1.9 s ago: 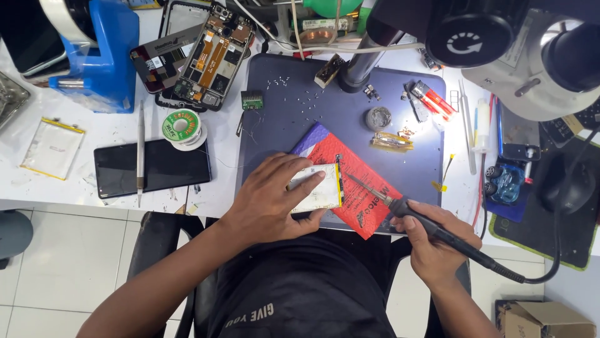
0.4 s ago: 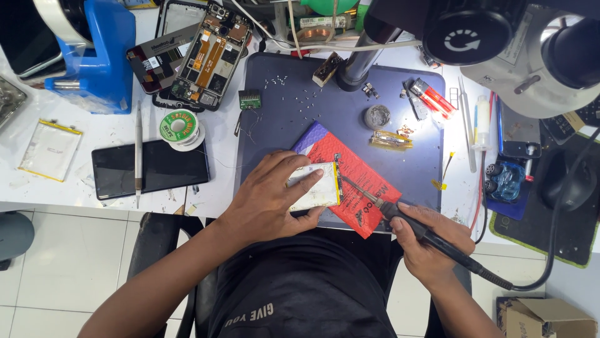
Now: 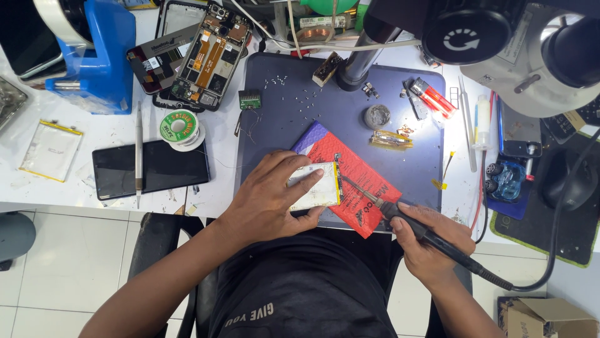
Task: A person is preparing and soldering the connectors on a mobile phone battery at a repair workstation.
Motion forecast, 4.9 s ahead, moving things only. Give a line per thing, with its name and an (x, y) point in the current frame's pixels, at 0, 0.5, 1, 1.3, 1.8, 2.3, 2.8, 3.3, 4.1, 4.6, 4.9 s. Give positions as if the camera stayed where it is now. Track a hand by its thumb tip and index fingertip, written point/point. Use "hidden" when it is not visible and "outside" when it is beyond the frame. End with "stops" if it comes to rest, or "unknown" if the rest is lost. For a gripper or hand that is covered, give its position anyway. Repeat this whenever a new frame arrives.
black-handled soldering iron: (417, 228) (416, 230) (416, 231) (415, 230) (415, 232) (416, 230) (431, 220) (421, 225) (420, 225) (430, 218) (437, 214)
right hand: (398, 217)/(405, 207) (397, 219)/(405, 209) (396, 218)/(404, 210) (394, 217)/(403, 208) (395, 220)/(404, 210) (395, 219)/(404, 207) (416, 211)/(416, 200) (402, 214)/(407, 205) (399, 213)/(406, 204) (417, 206)/(419, 196) (424, 208)/(422, 197)

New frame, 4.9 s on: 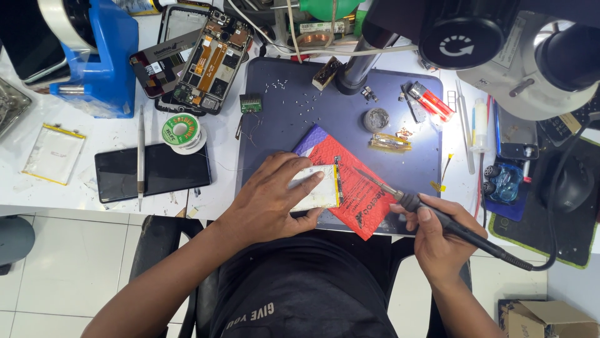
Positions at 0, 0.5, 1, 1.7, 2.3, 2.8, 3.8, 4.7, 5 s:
black-handled soldering iron: (437, 216) (432, 231) (431, 232) (428, 234) (428, 233) (427, 234) (422, 242) stops
right hand: (423, 210)/(422, 200) (413, 221)/(415, 215) (414, 222)/(415, 215) (407, 223)/(408, 217) (408, 222)/(410, 215) (408, 223)/(410, 216) (404, 229)/(406, 224) stops

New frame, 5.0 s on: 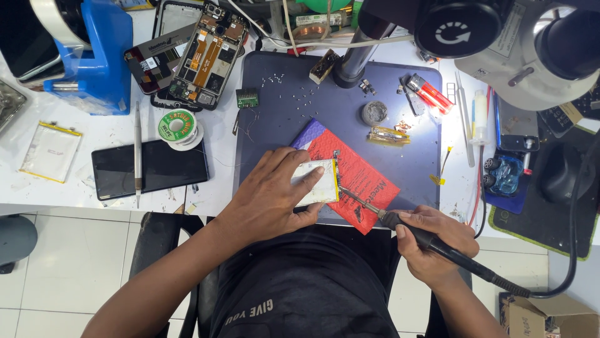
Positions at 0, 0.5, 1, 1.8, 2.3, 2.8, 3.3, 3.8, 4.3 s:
black-handled soldering iron: (420, 236) (421, 240) (421, 239) (419, 238) (419, 239) (419, 238) (447, 214) stops
right hand: (401, 223)/(406, 214) (402, 225)/(406, 218) (403, 224)/(407, 216) (400, 222)/(405, 214) (401, 226)/(403, 220) (400, 224)/(405, 216) (432, 204)/(431, 198) stops

